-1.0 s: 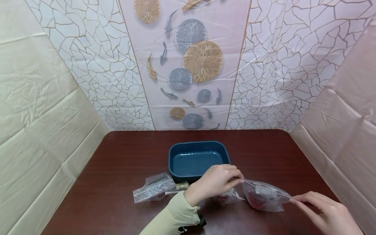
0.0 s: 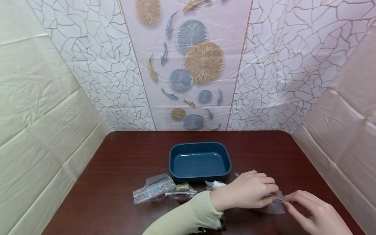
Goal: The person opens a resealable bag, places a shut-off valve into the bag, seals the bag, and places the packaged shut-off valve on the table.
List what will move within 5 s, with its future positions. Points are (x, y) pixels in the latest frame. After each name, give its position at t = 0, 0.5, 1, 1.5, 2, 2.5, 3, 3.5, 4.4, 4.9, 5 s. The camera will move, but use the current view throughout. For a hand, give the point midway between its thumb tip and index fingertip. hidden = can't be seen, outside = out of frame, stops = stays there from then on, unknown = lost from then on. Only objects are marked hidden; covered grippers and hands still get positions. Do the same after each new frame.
clear resealable bag containing a red-handled shut-off valve: (271, 203) (271, 205) (271, 206) (270, 204) (269, 203) (266, 200) (265, 199) stops
left hand: (278, 195) (280, 198) (279, 199) (278, 197) (276, 195) (266, 191) (257, 186) (251, 183) (247, 182) stops
right hand: (283, 202) (285, 203) (285, 205) (286, 208) (288, 210) (289, 211) (290, 211) (291, 211) (293, 211) (287, 205) (285, 203)

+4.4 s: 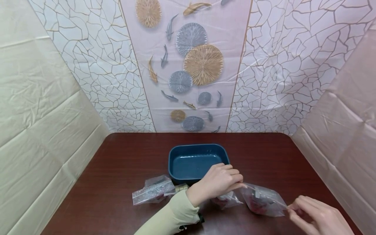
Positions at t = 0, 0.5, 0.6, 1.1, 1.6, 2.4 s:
left hand: (246, 183) (244, 182) (244, 182) (244, 185) (241, 190) (230, 178)
right hand: (292, 214) (286, 207) (284, 205) (282, 205) (277, 207) (281, 196)

